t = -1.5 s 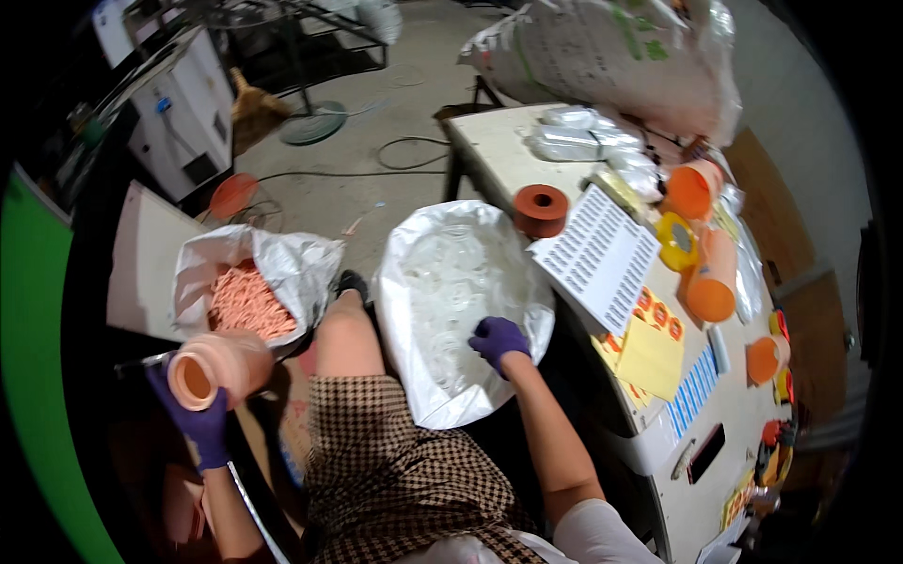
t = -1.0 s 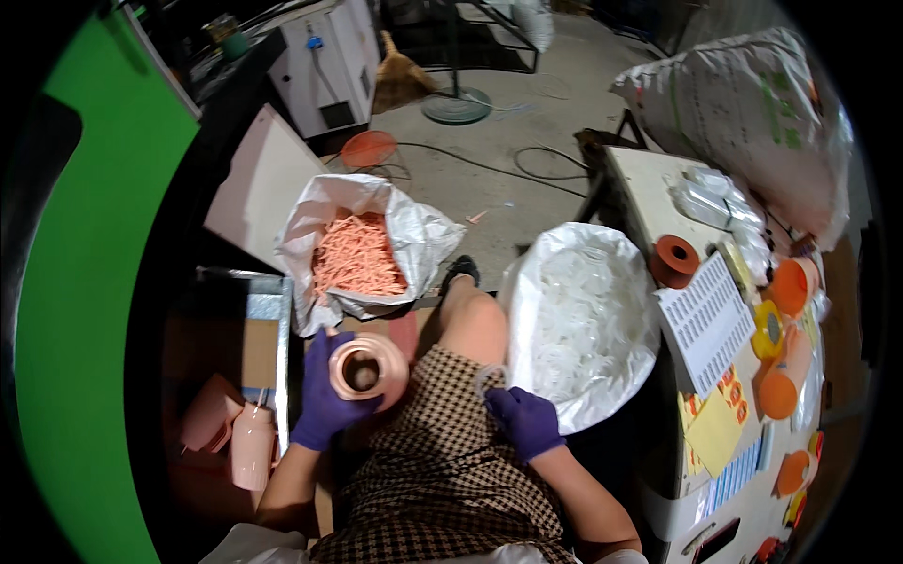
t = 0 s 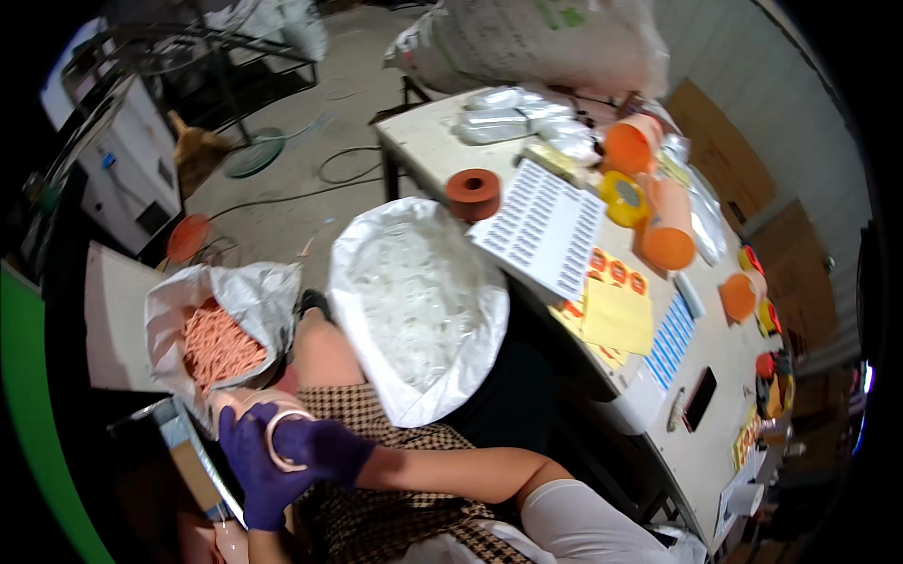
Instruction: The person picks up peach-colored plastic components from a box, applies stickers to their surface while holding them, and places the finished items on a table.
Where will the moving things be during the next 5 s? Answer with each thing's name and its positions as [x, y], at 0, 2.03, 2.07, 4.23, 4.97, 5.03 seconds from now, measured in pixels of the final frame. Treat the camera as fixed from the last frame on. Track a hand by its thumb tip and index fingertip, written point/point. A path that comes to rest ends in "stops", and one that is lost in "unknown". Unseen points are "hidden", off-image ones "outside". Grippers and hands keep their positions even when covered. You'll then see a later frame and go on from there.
peach plastic thermos shell: [262, 423] [401, 426] [405, 420] [380, 431] [430, 412] [432, 415]
left hand: [319, 454]/[272, 413] [371, 354]/[372, 332] [363, 355]/[364, 328] [328, 389]/[321, 363] [395, 340]/[403, 345] [395, 341]/[402, 346]
right hand: [285, 456]/[275, 449] [651, 374]/[664, 359] [647, 370]/[659, 355] [540, 324]/[547, 302] [582, 301]/[592, 285] [584, 299]/[593, 285]

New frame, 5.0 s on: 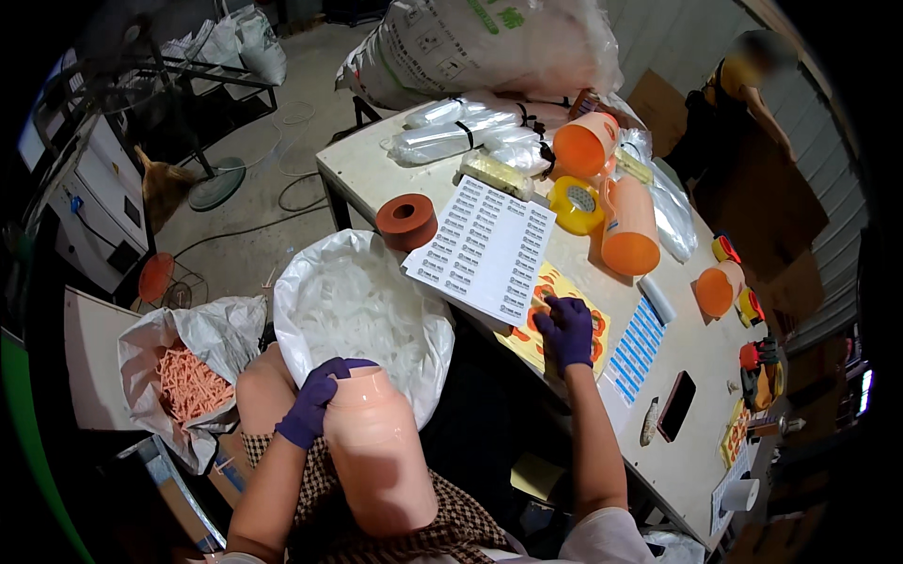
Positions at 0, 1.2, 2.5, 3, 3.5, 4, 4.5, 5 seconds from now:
peach plastic thermos shell: [378, 451] [371, 456] [365, 460] [353, 464] [363, 462] [358, 461] [371, 459] [378, 447]
orange flower sticker: hidden [562, 330] [390, 487] hidden hidden hidden hidden hidden
small utility knife: [649, 420] [649, 420] [649, 420] [648, 410] [503, 291] [471, 343] [433, 403] [392, 462]
left hand: [334, 382]/[345, 384] [319, 379]/[338, 381] [333, 389]/[348, 384] [304, 381]/[323, 380] [331, 385]/[338, 377] [320, 387]/[332, 382] [333, 385]/[344, 375] [340, 367]/[358, 372]
right hand: [539, 317]/[548, 301] [597, 305]/[567, 320] [412, 516]/[406, 472] [641, 418]/[659, 402] [511, 301]/[512, 286] [475, 286]/[480, 279] [481, 345]/[472, 319] [401, 470]/[378, 461]

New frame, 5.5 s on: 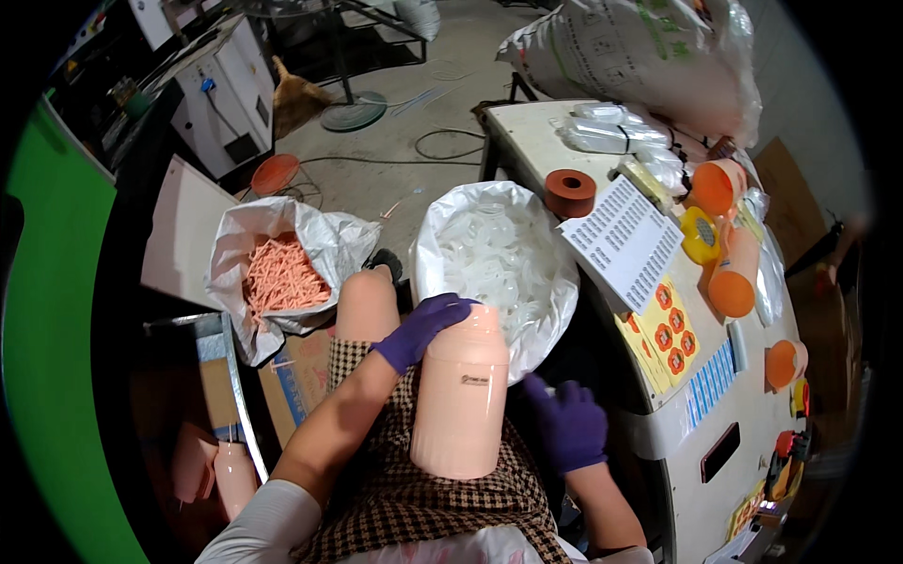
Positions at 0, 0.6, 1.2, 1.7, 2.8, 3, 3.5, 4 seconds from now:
peach plastic thermos shell: [461, 393] [576, 395] [682, 432] [776, 365] [770, 373] stops
small black logo label: [474, 379] [540, 409] hidden hidden hidden hidden hidden hidden
left hand: [466, 307]/[476, 310] [568, 331]/[551, 317] [661, 386]/[678, 363] [560, 412]/[564, 413] [541, 400]/[540, 401] [543, 400]/[542, 402] [541, 396]/[541, 396] [540, 389]/[539, 389]
right hand: [554, 404]/[537, 375] [659, 363]/[686, 341] [663, 466]/[673, 452] [749, 399]/[748, 399] [711, 533]/[709, 538] [722, 534]/[737, 530] [716, 522]/[731, 510] [727, 517]/[734, 510]

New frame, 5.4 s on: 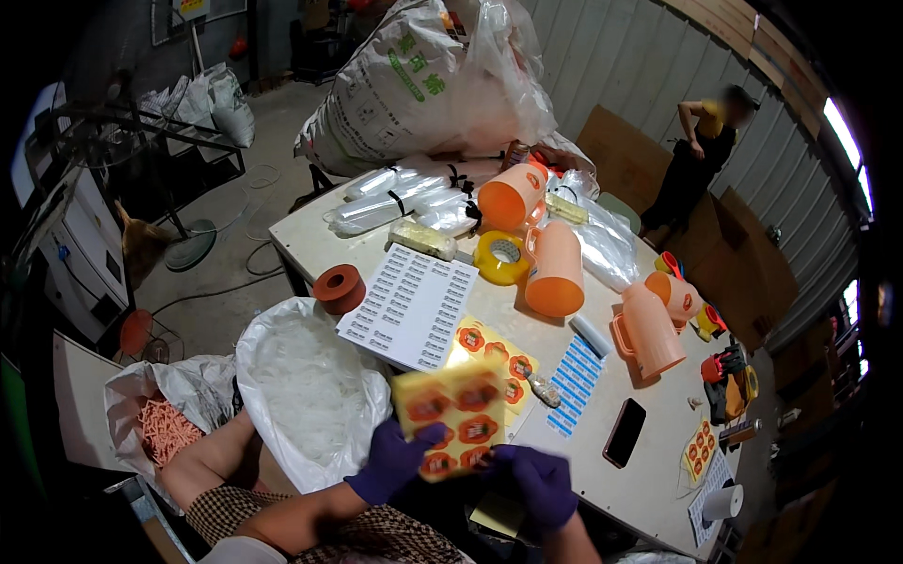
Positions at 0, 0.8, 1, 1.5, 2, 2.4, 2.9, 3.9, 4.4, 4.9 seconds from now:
batch of orange flower sticker sheets: [451, 419] [492, 372] [488, 369] [482, 386] [474, 412] [472, 413] [456, 453] [522, 368] [516, 362] [507, 377]
stack of orange flower sticker sheets: [492, 364] [492, 364] [492, 364] [492, 364] [444, 401] [449, 394] [432, 422] [520, 364] [514, 357] [505, 379]
left hand: [441, 434]/[439, 414] [500, 400]/[493, 372] [497, 404]/[497, 370] [470, 424]/[462, 396] [463, 420]/[469, 407] [454, 411]/[461, 399] [439, 456]/[443, 438] [502, 390]/[494, 340] [485, 379]/[480, 347] [506, 403]/[506, 383]
right hand: [522, 453]/[508, 433] [509, 333]/[510, 329] [492, 352]/[496, 340] [479, 373]/[483, 362] [474, 376]/[474, 371] [475, 381]/[483, 364] [478, 428]/[486, 401] [517, 385]/[549, 353] [516, 384]/[539, 351] [517, 351]/[523, 335]

